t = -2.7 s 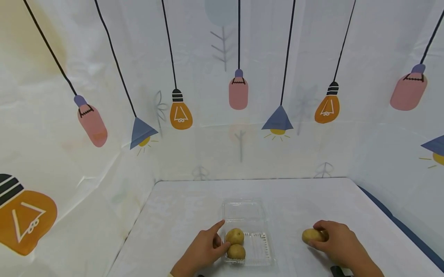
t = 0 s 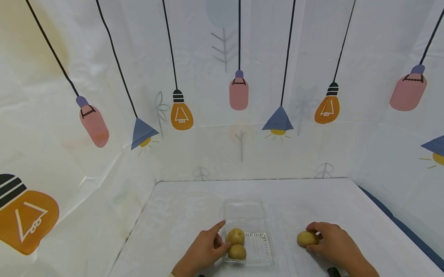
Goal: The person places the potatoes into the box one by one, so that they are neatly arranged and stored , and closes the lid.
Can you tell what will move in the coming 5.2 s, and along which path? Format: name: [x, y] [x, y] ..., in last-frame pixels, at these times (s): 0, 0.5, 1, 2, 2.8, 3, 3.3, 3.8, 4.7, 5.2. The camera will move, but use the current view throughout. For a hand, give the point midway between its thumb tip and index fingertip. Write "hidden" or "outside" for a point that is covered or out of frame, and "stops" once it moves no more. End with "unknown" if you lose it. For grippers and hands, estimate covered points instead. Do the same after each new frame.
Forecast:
yellow potato: [307, 239] [305, 239] [301, 238] [289, 229] [272, 221] [267, 222] [262, 226] [256, 233] [254, 243] [253, 248]
right hand: [308, 245] [306, 245] [303, 245] [291, 235] [272, 227] [268, 228] [262, 232] [256, 238] [254, 250] [256, 253]

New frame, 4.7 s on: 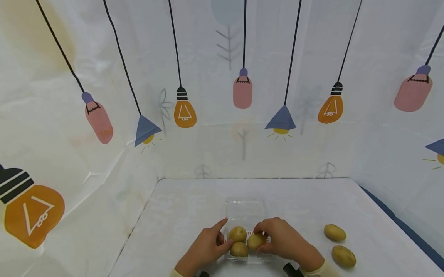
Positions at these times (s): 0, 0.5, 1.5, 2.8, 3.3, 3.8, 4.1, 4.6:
yellow potato: [257, 242] [256, 246] [257, 249] stops
right hand: [257, 248] [258, 251] [261, 254] [261, 241] [277, 234] [311, 232] [327, 240] [340, 254]

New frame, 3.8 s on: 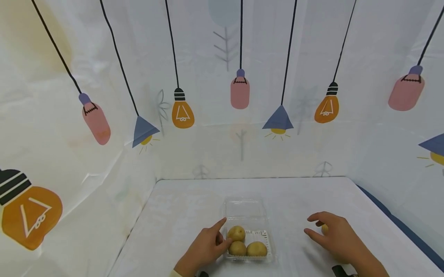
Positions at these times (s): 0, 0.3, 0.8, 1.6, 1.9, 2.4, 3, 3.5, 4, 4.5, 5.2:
yellow potato: [340, 253] [340, 253] [340, 253] [340, 254] [340, 255] [339, 255] [337, 254] [334, 251] [318, 236] [299, 225] [280, 216]
right hand: [309, 230] [325, 238] [337, 251] [338, 257] [337, 259] [335, 259] [335, 258] [333, 256] [317, 242] [298, 229] [280, 220]

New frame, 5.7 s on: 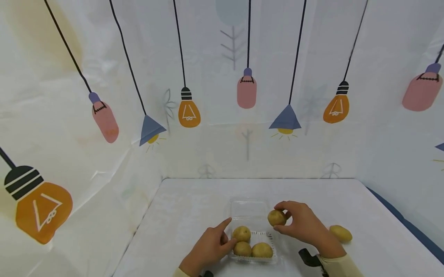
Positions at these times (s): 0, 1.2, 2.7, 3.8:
yellow potato: [277, 219] [262, 231] [259, 235] [258, 237]
right hand: [275, 223] [260, 235] [257, 239] [257, 240]

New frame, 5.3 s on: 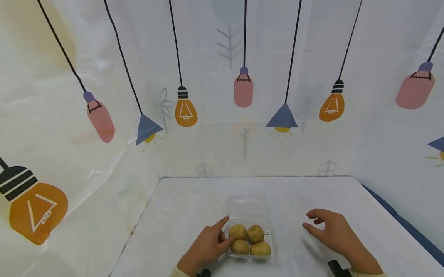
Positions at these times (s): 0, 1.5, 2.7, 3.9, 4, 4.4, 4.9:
yellow potato: hidden [335, 230] [333, 229] [330, 226] [329, 225] [330, 225] [323, 226]
right hand: [307, 226] [336, 232] [333, 232] [331, 231] [331, 230] [332, 230] [324, 228]

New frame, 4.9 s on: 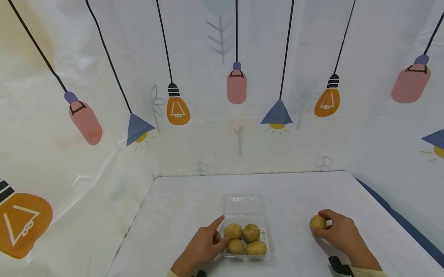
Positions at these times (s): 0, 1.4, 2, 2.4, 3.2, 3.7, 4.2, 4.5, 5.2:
yellow potato: [318, 224] [273, 220] [266, 225] [263, 228] [263, 232] stops
right hand: [319, 226] [274, 223] [266, 228] [263, 232] [264, 236] stops

